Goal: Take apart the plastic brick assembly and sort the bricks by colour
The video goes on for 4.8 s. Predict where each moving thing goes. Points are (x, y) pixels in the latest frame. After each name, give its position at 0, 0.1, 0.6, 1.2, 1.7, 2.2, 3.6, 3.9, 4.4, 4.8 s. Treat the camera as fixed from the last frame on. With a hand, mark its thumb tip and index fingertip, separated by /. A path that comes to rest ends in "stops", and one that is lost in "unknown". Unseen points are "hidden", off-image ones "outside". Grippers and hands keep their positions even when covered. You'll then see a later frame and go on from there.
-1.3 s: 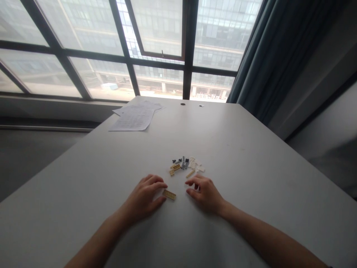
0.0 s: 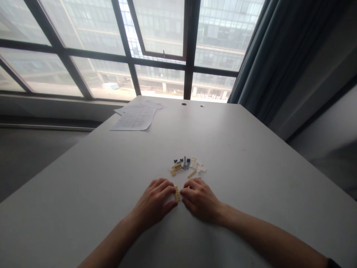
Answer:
narrow long tan plate: hidden hidden (194, 179) (193, 181) (185, 192) (185, 195) (181, 193) stops
left hand: (176, 200)/(176, 195) (175, 200)/(177, 194) (176, 200)/(180, 193) (176, 200)/(178, 186) (179, 195)/(181, 194) (181, 199)/(181, 200) (174, 199)/(176, 196) (175, 199)/(177, 197) (176, 200)/(177, 195) (178, 201)/(177, 193)
right hand: (184, 198)/(180, 195) (187, 193)/(184, 189) (201, 177)/(196, 176) (199, 180)/(197, 182) (190, 190)/(187, 191) (189, 187)/(191, 188) (182, 201)/(183, 189) (183, 198)/(182, 188) (192, 185)/(187, 177) (194, 174)/(192, 175)

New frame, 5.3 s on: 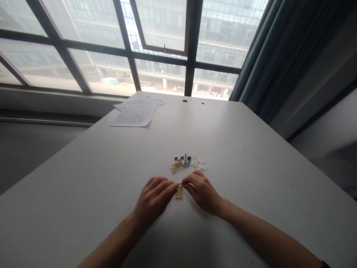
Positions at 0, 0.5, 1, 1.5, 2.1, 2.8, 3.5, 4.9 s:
narrow long tan plate: (180, 184) (180, 184) (180, 184) (182, 186) (181, 193) (185, 190) stops
thick tan brick: (178, 165) (178, 165) (178, 165) (178, 165) (178, 165) (178, 165) (178, 165) (191, 171)
left hand: (174, 191)/(179, 186) (174, 190)/(175, 189) (173, 189)/(174, 188) (176, 202)/(182, 198) (179, 204)/(180, 199) (181, 214)/(180, 196) (181, 212)/(180, 196) (191, 173)/(191, 167)
right hand: (184, 184)/(183, 187) (184, 185)/(183, 182) (185, 186)/(186, 183) (183, 190)/(181, 180) (179, 208)/(177, 187) (184, 199)/(183, 183) (182, 199)/(182, 182) (191, 178)/(193, 168)

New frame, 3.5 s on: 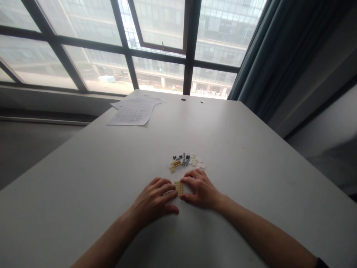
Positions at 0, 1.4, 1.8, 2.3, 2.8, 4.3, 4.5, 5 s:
thick tan brick: (177, 163) (190, 170) (189, 171) (186, 185) stops
small tan plate: (172, 169) hidden hidden (171, 169) (171, 169) (167, 171) stops
left hand: (180, 211)/(179, 195) (190, 172)/(189, 166) (189, 175)/(186, 169) (168, 169)/(168, 168) (166, 172)/(166, 171) (166, 173)/(167, 169) (164, 172)/(166, 165) (168, 174)/(169, 167)
right hand: (180, 198)/(180, 181) (189, 177)/(191, 167) (190, 178)/(190, 166) (188, 190)/(185, 180) (189, 192)/(186, 180) (196, 174)/(194, 170) (196, 171)/(194, 165) (183, 166)/(181, 159)

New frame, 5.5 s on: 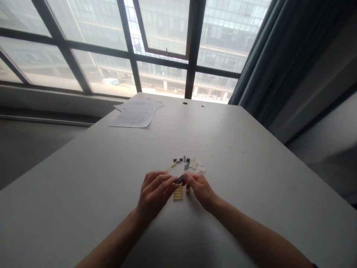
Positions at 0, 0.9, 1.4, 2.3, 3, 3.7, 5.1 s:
long grey brick: (180, 179) (182, 184) (183, 189) (192, 188) stops
left hand: (175, 184)/(177, 180) (175, 189)/(180, 186) (176, 191)/(182, 186) (184, 199)/(189, 189) (184, 199)/(189, 191) (165, 173)/(167, 169) (163, 175)/(165, 168)
right hand: (183, 174)/(179, 186) (181, 189)/(178, 181) (184, 195)/(179, 183) (193, 195)/(190, 182) (192, 195)/(191, 184) (197, 177)/(197, 167) (191, 168)/(190, 162)

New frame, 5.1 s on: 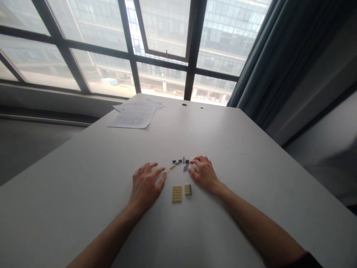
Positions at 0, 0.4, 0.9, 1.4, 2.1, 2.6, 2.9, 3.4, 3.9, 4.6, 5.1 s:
small tan plate: (165, 176) (168, 175) (173, 179) (172, 179) (161, 186) (161, 187) (160, 186) (161, 186) (160, 186) (161, 188) (162, 190)
short narrow tan plate: (172, 167) (172, 167) (172, 167) (172, 167) (170, 167) (170, 166) (169, 167) (167, 169) (164, 167) (164, 187) (166, 189)
left hand: (162, 176)/(164, 169) (167, 176)/(167, 172) (172, 181)/(170, 175) (170, 181)/(170, 176) (159, 190)/(160, 184) (160, 190)/(160, 185) (160, 190)/(161, 185) (160, 190)/(160, 185) (160, 190)/(160, 186) (159, 190)/(162, 186) (160, 193)/(163, 188)
right hand: (190, 170)/(190, 163) (188, 172)/(186, 167) (173, 182)/(173, 183) (173, 182)/(171, 185) (168, 169)/(174, 165) (169, 165)/(173, 162) (169, 169)/(170, 165) (168, 171)/(168, 165) (167, 167)/(164, 166) (166, 190)/(165, 186) (167, 192)/(167, 188)

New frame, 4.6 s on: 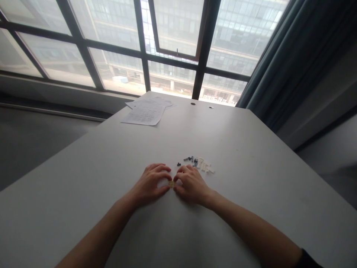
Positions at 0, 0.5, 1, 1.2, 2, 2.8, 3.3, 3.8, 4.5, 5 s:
small black brick: (179, 165) (179, 165) (179, 165) (179, 165) (180, 162) (176, 151) (204, 177) (204, 182) stops
small black brick: (190, 158) (190, 158) (190, 158) (190, 158) (194, 159) (195, 154) (210, 181) stops
left hand: (168, 186)/(171, 182) (170, 189)/(172, 185) (169, 190)/(172, 184) (170, 189)/(172, 182) (179, 163)/(179, 164) (175, 152)/(177, 152) (205, 177)/(205, 178) (196, 168)/(194, 168) (173, 162)/(172, 164) (174, 163)/(173, 164)
right hand: (175, 187)/(174, 183) (176, 189)/(176, 185) (175, 190)/(175, 184) (178, 187)/(178, 178) (196, 162)/(196, 158) (195, 154)/(192, 155) (214, 183)/(209, 181) (212, 186)/(207, 180) (209, 184)/(205, 181) (211, 175)/(208, 170)

